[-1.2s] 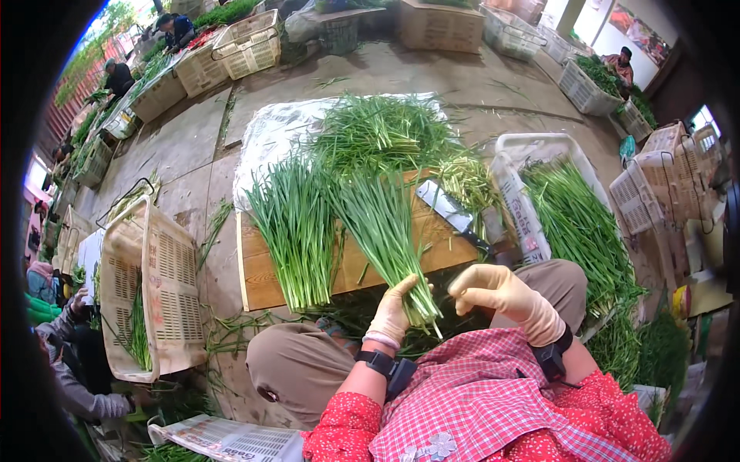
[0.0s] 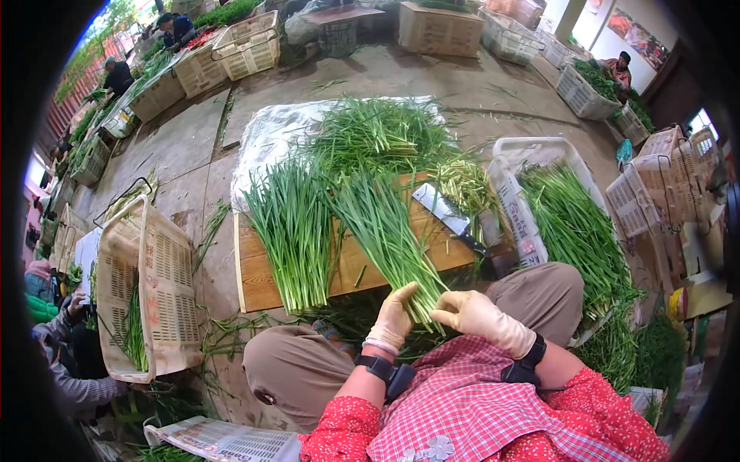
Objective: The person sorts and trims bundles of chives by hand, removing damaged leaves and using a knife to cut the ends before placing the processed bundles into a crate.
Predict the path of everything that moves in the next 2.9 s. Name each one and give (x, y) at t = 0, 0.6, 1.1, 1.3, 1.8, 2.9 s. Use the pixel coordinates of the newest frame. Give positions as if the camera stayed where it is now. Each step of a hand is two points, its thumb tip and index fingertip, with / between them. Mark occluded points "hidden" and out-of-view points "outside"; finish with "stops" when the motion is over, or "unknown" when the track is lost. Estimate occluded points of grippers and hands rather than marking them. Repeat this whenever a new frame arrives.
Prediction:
right hand: (436, 315)/(441, 309) (458, 325)/(451, 316) (449, 279)/(444, 275) (418, 305)/(428, 300) (420, 294)/(426, 297) (411, 299)/(418, 304)

